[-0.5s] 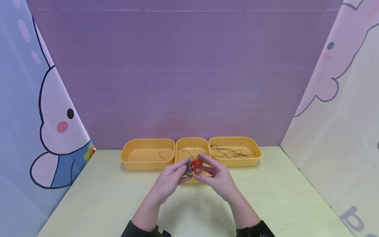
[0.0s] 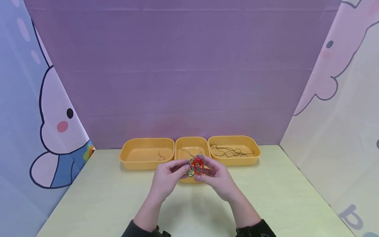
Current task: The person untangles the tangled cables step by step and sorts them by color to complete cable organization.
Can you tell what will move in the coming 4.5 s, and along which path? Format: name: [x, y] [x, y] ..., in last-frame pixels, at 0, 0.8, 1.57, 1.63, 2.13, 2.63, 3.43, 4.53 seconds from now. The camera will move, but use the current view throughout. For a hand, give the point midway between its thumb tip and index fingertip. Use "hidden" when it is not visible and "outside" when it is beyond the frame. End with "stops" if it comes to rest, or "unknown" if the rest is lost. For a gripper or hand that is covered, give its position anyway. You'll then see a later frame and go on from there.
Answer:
tangled bundle of colored cables: [196, 166] [201, 168] [201, 169] [201, 169] [199, 171] [200, 170] [206, 166] [220, 160]
thin green cable: hidden hidden hidden hidden hidden [186, 174] [186, 169] [186, 162]
left hand: [188, 162] [189, 164] [186, 167] [186, 167] [187, 171] [182, 169] [173, 165] [161, 159]
right hand: [194, 164] [196, 165] [197, 164] [196, 164] [194, 166] [194, 166] [201, 162] [215, 157]

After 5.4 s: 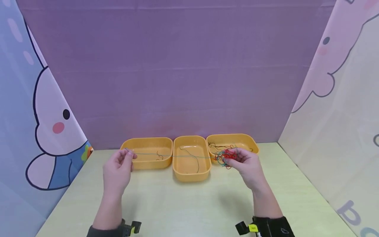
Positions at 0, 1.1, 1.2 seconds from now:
thin green cable: [175, 156] [152, 148] [154, 147]
left hand: [134, 150] [139, 151] [142, 151]

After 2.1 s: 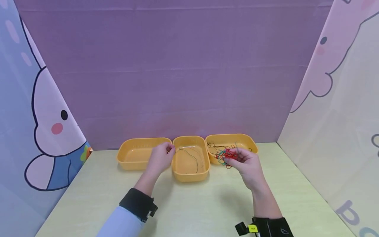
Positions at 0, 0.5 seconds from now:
thin green cable: [185, 149] [196, 157]
left hand: [174, 147] [184, 158]

